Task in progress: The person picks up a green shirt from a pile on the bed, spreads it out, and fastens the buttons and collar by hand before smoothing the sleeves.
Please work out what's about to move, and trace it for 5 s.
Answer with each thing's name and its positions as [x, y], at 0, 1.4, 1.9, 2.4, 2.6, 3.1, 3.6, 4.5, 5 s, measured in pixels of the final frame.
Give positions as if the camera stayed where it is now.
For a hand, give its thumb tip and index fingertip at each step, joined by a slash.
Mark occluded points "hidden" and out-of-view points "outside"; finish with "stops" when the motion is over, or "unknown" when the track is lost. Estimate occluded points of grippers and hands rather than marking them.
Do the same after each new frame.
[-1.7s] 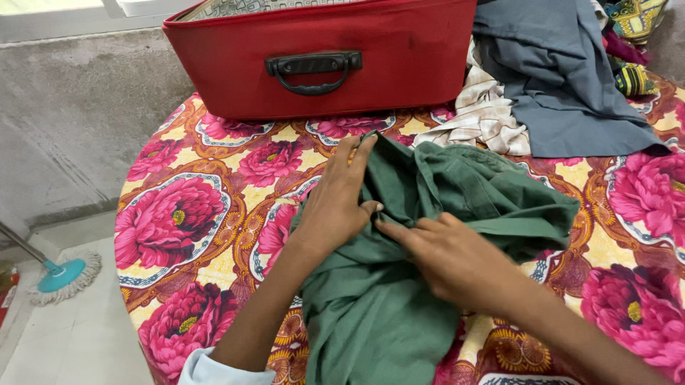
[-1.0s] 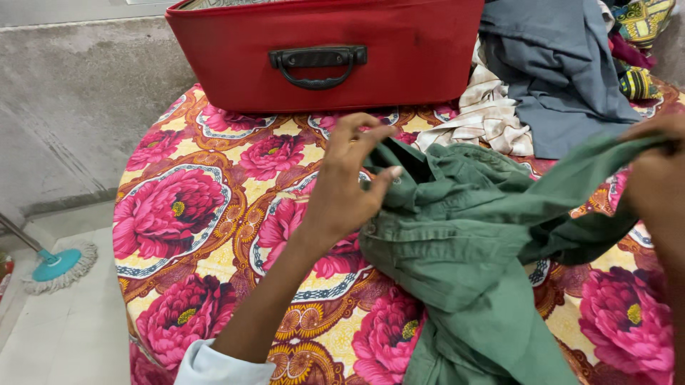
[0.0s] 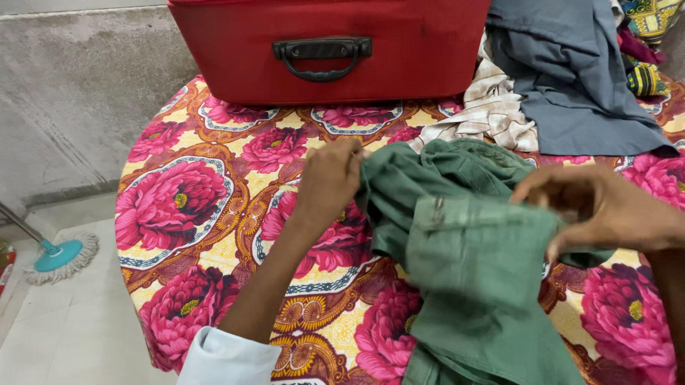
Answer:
green button-up shirt: [471, 244] [459, 245] [455, 245] [451, 246] [458, 245] [441, 245] [431, 249] [421, 247] [420, 250]
left hand: [364, 152]/[358, 155] [284, 149]/[281, 128] [364, 181]/[355, 173] [420, 188]/[406, 161] [482, 271]/[478, 212] [285, 356]/[323, 336] [397, 224]/[388, 198] [392, 216]/[393, 206] [388, 221]/[400, 205]
right hand: [543, 251]/[516, 207] [566, 163]/[571, 150] [428, 224]/[450, 209] [459, 200]/[467, 185] [466, 193]/[473, 186] [525, 157]/[532, 153] [470, 198]/[472, 163] [432, 236]/[432, 225] [434, 231]/[437, 221]

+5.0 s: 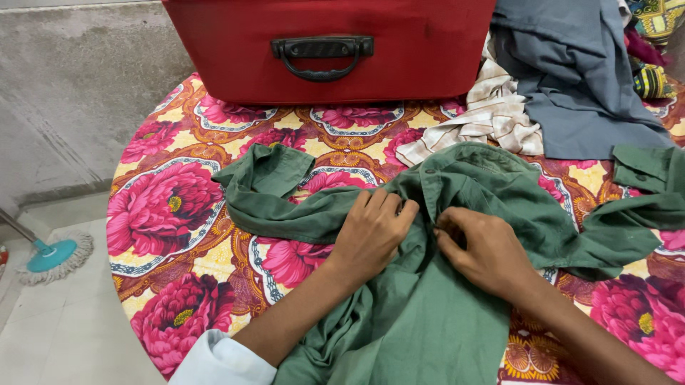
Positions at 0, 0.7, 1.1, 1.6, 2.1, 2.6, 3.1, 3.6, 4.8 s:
left hand: [393, 225]/[406, 209] [424, 216]/[419, 207] [424, 216]/[422, 207] [424, 217]/[419, 214] [420, 217]/[413, 206] [427, 221]/[420, 213] [420, 219]/[419, 206] [430, 222]/[423, 202] [387, 237]/[376, 193]
right hand: [440, 235]/[443, 226] [447, 221]/[441, 217] [441, 226]/[439, 218] [431, 233]/[435, 215] [437, 228]/[434, 216] [441, 229]/[442, 220] [438, 228]/[436, 223] [447, 222]/[442, 216] [454, 226]/[451, 226]

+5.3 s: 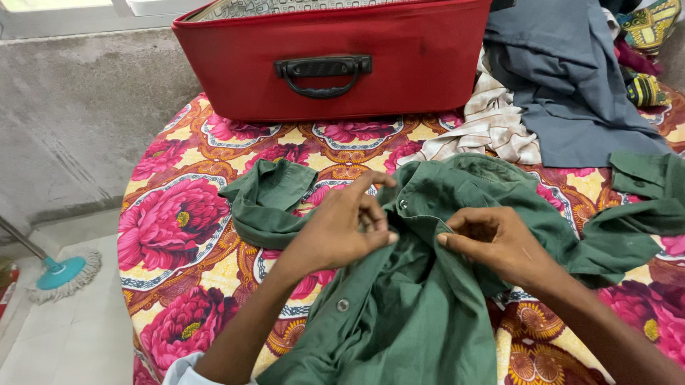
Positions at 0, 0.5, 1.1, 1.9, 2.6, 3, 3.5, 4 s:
left hand: [393, 240]/[393, 190] [425, 229]/[414, 203] [424, 230]/[418, 215] [419, 237]/[417, 216] [416, 241]/[415, 222] [417, 236]/[413, 213] [419, 237]/[413, 212] [416, 229]/[409, 203]
right hand: [442, 241]/[447, 246] [444, 239]/[434, 236] [437, 247]/[432, 245] [424, 253]/[431, 242] [432, 250]/[433, 245] [433, 252]/[436, 248] [434, 247]/[439, 241] [432, 245]/[437, 238]

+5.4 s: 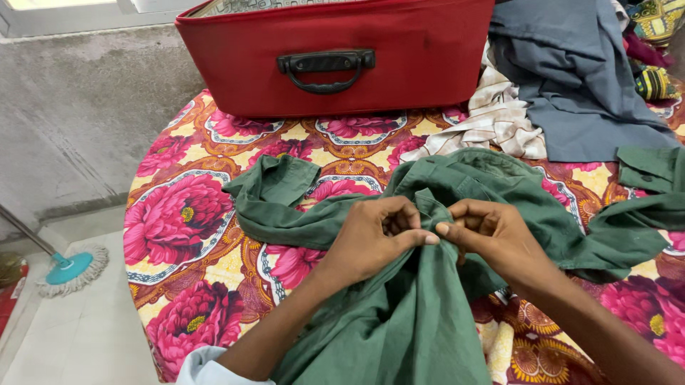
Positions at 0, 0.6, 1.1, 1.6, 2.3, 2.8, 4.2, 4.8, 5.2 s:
left hand: [429, 239]/[410, 234] [418, 257]/[423, 246] [417, 258]/[423, 250] [419, 260]/[425, 248] [414, 257]/[416, 233] [420, 267]/[414, 223] [423, 237]/[413, 211] [356, 291]/[362, 264] [359, 291]/[359, 274]
right hand: [442, 230]/[439, 229] [434, 257]/[436, 254] [438, 254]/[426, 237] [445, 257]/[419, 230] [431, 252]/[426, 232] [434, 255]/[429, 256] [424, 272]/[435, 267] [447, 243]/[453, 241] [452, 237]/[456, 235]

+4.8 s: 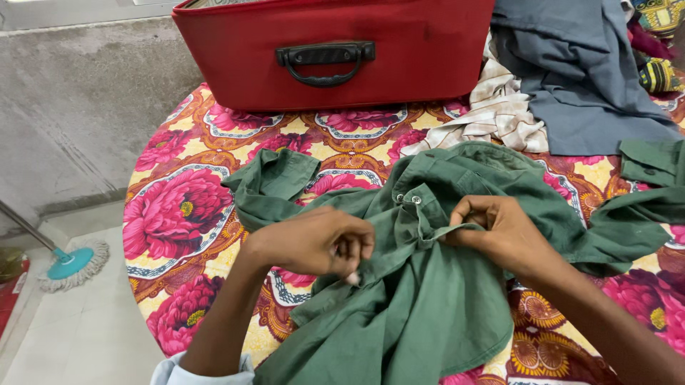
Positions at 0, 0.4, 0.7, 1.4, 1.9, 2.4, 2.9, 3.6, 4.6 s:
green button-up shirt: [423, 255] [424, 254] [423, 254] [440, 246] [442, 250] stops
left hand: [356, 286]/[362, 259] [359, 286]/[359, 268] [362, 295]/[361, 276] [465, 196]/[456, 195] [438, 237]/[430, 232] [434, 239]/[435, 230] [442, 238]/[439, 234] [436, 238]/[434, 232] [434, 254]/[434, 231]
right hand: [448, 238]/[454, 236] [453, 232]/[457, 230] [449, 233]/[453, 232] [491, 199]/[491, 192] [473, 211]/[475, 230] [452, 239]/[471, 254] [452, 235]/[462, 248] [449, 231]/[457, 241] [447, 224]/[447, 233]

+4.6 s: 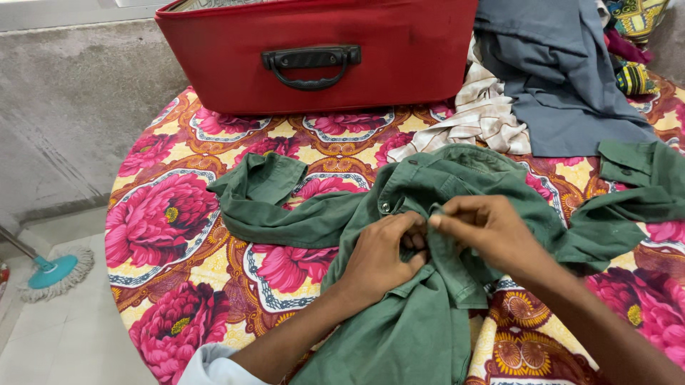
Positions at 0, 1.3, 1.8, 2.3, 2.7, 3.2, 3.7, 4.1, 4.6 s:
left hand: [423, 255]/[422, 232] [423, 234]/[410, 204] [420, 232]/[410, 203] [419, 228]/[402, 202] [418, 227]/[397, 205] [417, 225]/[393, 202] [421, 230]/[400, 210] [419, 230]/[396, 211] [419, 227]/[400, 206]
right hand: [435, 225]/[435, 234] [447, 233]/[434, 231] [435, 239]/[434, 238] [428, 245]/[430, 239] [426, 243]/[431, 237] [422, 244]/[432, 235] [422, 243]/[431, 232] [429, 237]/[430, 229] [437, 230]/[430, 225]

